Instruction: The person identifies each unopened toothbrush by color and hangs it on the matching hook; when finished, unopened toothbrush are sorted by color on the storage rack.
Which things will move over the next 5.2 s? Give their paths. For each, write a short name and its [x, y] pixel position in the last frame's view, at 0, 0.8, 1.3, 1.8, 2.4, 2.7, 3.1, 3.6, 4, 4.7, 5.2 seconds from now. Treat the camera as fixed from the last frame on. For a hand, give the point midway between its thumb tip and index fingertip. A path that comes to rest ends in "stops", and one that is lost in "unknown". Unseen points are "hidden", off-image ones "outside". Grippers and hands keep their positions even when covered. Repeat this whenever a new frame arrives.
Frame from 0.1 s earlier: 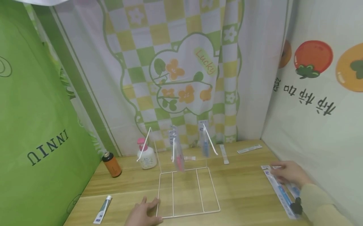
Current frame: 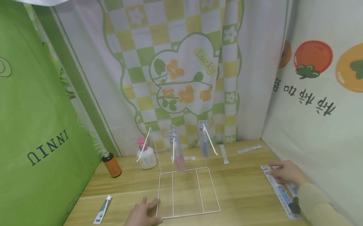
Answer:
packaged blue toothbrush: [280, 191] [279, 191] [280, 190] [277, 188] [276, 189] [273, 188] [257, 176] [236, 174] [224, 181] [222, 180] [212, 162]
right hand: [271, 167] [269, 170] [271, 170] [269, 169] [268, 169] [266, 166] [254, 153] [236, 154] [224, 165] [221, 165] [214, 151]

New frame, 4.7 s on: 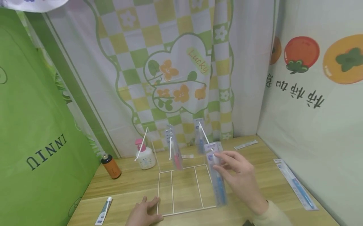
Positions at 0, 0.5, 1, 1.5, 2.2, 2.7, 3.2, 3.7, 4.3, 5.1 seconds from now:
packaged blue toothbrush: [217, 175] [208, 158] [204, 148] [202, 144] [202, 143] stops
right hand: [216, 161] [209, 148] [205, 138] [204, 133] [204, 133] [211, 136] [232, 140] [262, 147] [279, 158] [284, 164]

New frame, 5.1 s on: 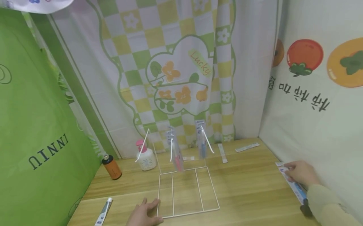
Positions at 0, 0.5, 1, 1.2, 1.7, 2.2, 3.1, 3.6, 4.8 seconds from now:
packaged blue toothbrush: [295, 186] [295, 185] [294, 185] [293, 185] [294, 185] [294, 186] [295, 185] [294, 185] [239, 176]
right hand: [286, 168] [285, 168] [284, 169] [285, 169] [285, 169] [284, 168] [286, 168] [286, 167] [237, 156]

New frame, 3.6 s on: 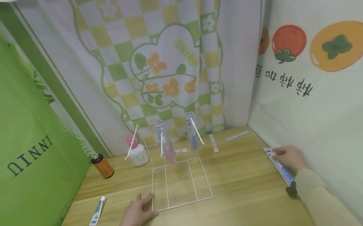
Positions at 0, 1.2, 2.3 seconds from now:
packaged blue toothbrush: [281, 169] [229, 166] [207, 169]
right hand: [274, 153] [227, 146] [207, 155]

